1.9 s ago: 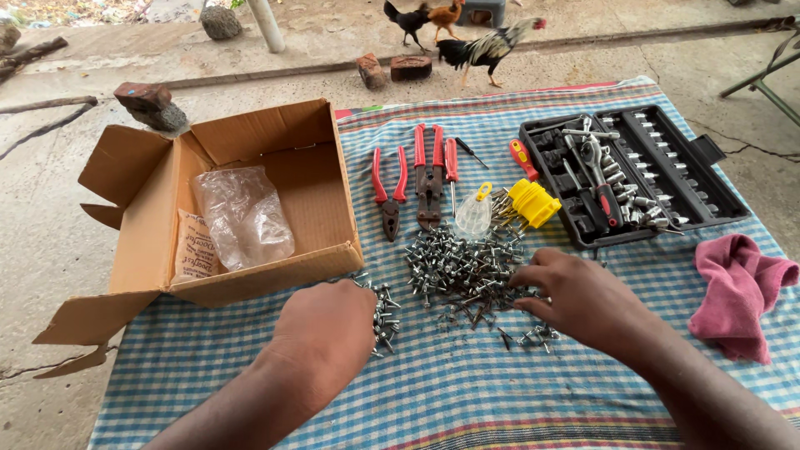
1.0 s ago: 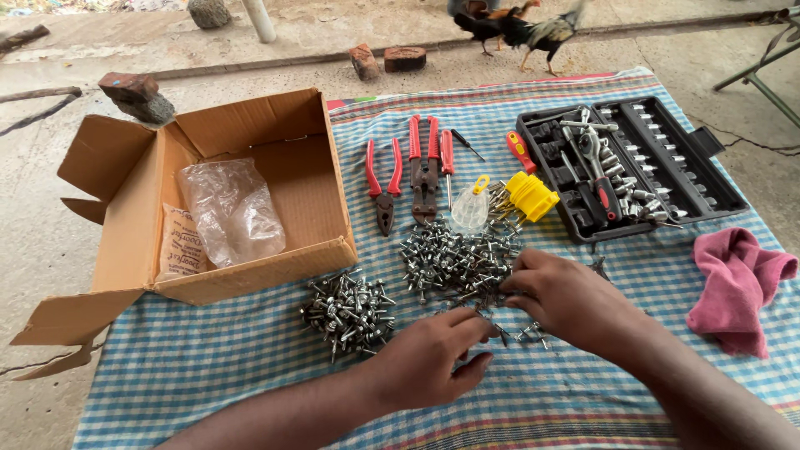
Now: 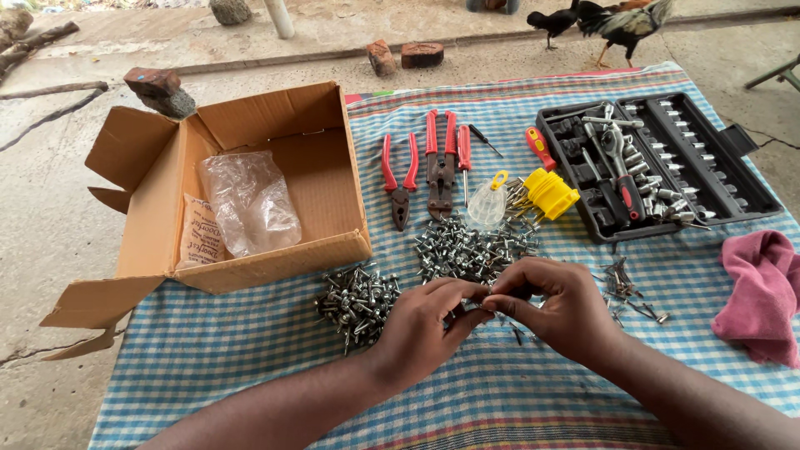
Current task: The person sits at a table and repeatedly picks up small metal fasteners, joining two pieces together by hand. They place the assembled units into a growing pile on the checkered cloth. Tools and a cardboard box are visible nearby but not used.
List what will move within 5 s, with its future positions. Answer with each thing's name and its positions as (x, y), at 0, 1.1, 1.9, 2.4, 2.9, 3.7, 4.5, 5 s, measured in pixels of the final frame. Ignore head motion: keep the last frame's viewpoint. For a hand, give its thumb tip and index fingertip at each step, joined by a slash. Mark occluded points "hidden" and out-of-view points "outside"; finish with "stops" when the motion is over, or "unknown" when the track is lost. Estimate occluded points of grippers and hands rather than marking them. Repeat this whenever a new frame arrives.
left hand: (490, 316)/(487, 293) (484, 317)/(479, 303) (436, 304)/(428, 305) (348, 312)/(355, 316) (489, 321)/(475, 304) (482, 318)/(482, 300) (483, 322)/(477, 304) (477, 321)/(478, 302)
right hand: (492, 307)/(496, 296) (493, 313)/(492, 295) (492, 315)/(490, 302) (532, 302)/(538, 273) (533, 285)/(525, 268) (502, 314)/(488, 295) (494, 315)/(484, 295) (492, 316)/(483, 292)

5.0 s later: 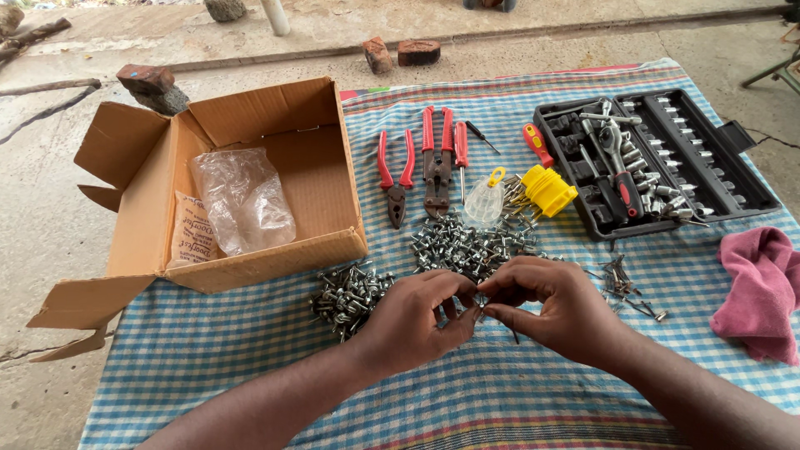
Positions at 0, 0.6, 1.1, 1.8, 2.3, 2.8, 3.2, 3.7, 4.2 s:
small silver screw: hidden hidden hidden hidden hidden (502, 295) (489, 301) (478, 299) (478, 314)
left hand: (475, 319)/(476, 301) (471, 324)/(470, 319) (479, 318)/(483, 282) (410, 305)/(412, 304) (360, 324)/(368, 312) (490, 322)/(484, 283) (488, 314)/(490, 294) (474, 308)/(475, 287) (473, 314)/(466, 307)
right hand: (491, 314)/(481, 290) (487, 322)/(490, 311) (495, 315)/(491, 298) (536, 274)/(548, 241) (530, 304)/(540, 285) (505, 305)/(511, 289) (507, 311)/(495, 299) (492, 323)/(482, 307) (487, 339)/(485, 317)

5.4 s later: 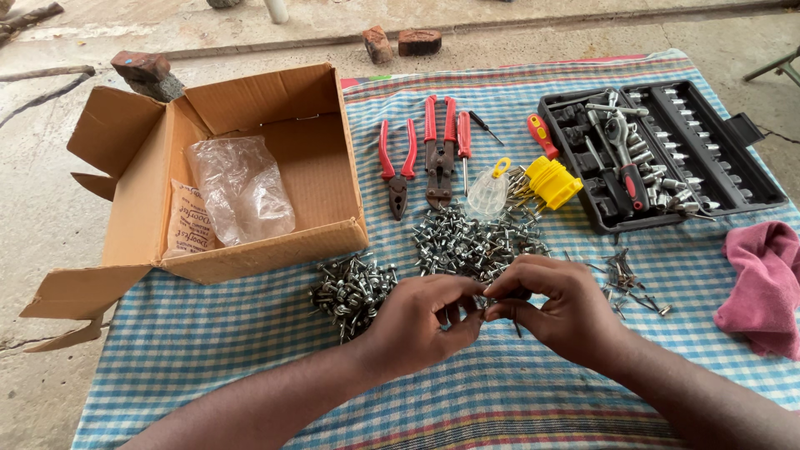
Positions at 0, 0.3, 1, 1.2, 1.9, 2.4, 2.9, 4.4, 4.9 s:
small silver screw: hidden hidden hidden hidden hidden hidden hidden (575, 281) (514, 287)
left hand: (480, 322)/(487, 296) (477, 322)/(479, 311) (482, 311)/(475, 311) (479, 309)/(479, 298) (479, 315)/(483, 296) (479, 321)/(477, 311) (482, 304)/(475, 293) (515, 362)/(506, 346) (496, 322)/(496, 289)
right hand: (493, 313)/(493, 297) (492, 314)/(489, 299) (489, 301)/(482, 281) (485, 310)/(481, 282) (490, 309)/(492, 294) (491, 310)/(492, 303) (490, 301)/(488, 288) (560, 294)/(559, 282) (522, 288)/(524, 280)

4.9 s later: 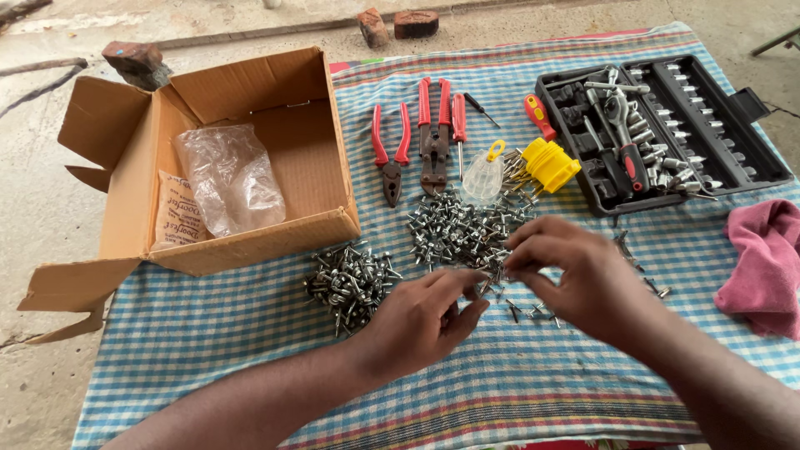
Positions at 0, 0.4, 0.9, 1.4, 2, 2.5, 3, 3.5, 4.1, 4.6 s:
small silver screw: (502, 276) (484, 278) (477, 276) (479, 270) (477, 272) (479, 272) (469, 287) hidden hidden hidden
left hand: (484, 312)/(484, 279) (478, 305)/(482, 273) (477, 309)/(482, 266) (479, 314)/(482, 261) (473, 312)/(483, 262) (473, 303)/(482, 258) (472, 299)/(470, 281) (402, 256)/(404, 251) (393, 290)/(376, 279) (472, 302)/(467, 263)
right hand: (511, 277)/(512, 269) (491, 286)/(491, 262) (489, 285)/(488, 263) (489, 279)/(492, 261) (491, 276)/(491, 260) (488, 280)/(492, 272) (483, 295)/(484, 288) (533, 326)/(532, 305) (519, 301)/(526, 287) (497, 280)/(491, 272)

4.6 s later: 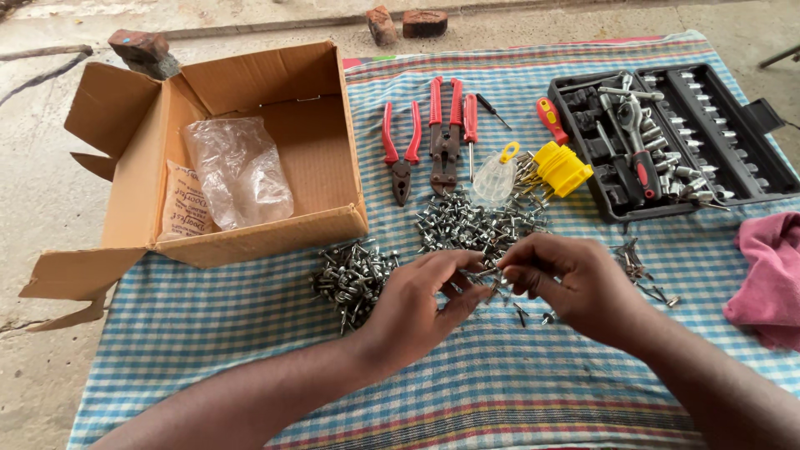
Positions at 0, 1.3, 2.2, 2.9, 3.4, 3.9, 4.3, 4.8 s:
small silver screw: (491, 271) (481, 286) (483, 283) hidden hidden hidden hidden hidden
left hand: (485, 297)/(482, 259) (475, 304)/(478, 231) (472, 293)/(476, 278) (379, 263)/(383, 266) (371, 260)/(387, 250) (495, 305)/(485, 280) (482, 302)/(480, 273) (481, 307)/(485, 255)
right hand: (510, 276)/(504, 269) (486, 292)/(490, 273) (492, 308)/(489, 274) (520, 299)/(519, 280) (526, 267)/(515, 249) (495, 282)/(498, 280) (492, 301)/(492, 276) (495, 288)/(495, 260)

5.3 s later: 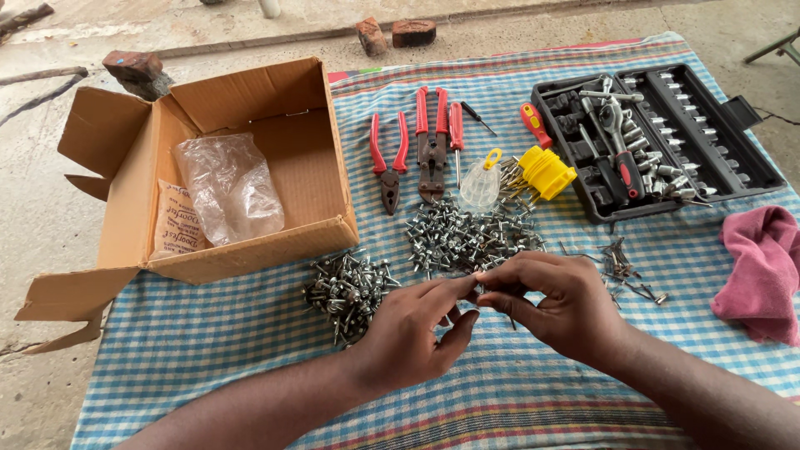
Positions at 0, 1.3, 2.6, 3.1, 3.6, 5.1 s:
small silver screw: (479, 290) (407, 285) hidden hidden hidden hidden
left hand: (472, 318)/(478, 282) (416, 292)/(413, 283) (472, 325)/(475, 307) (467, 315)/(468, 303) (466, 314)/(467, 301) (329, 269)/(331, 288)
right hand: (487, 303)/(483, 279) (528, 307)/(533, 279) (496, 296)/(492, 274) (506, 289)/(499, 272) (504, 287)/(500, 273) (505, 286)/(513, 261)

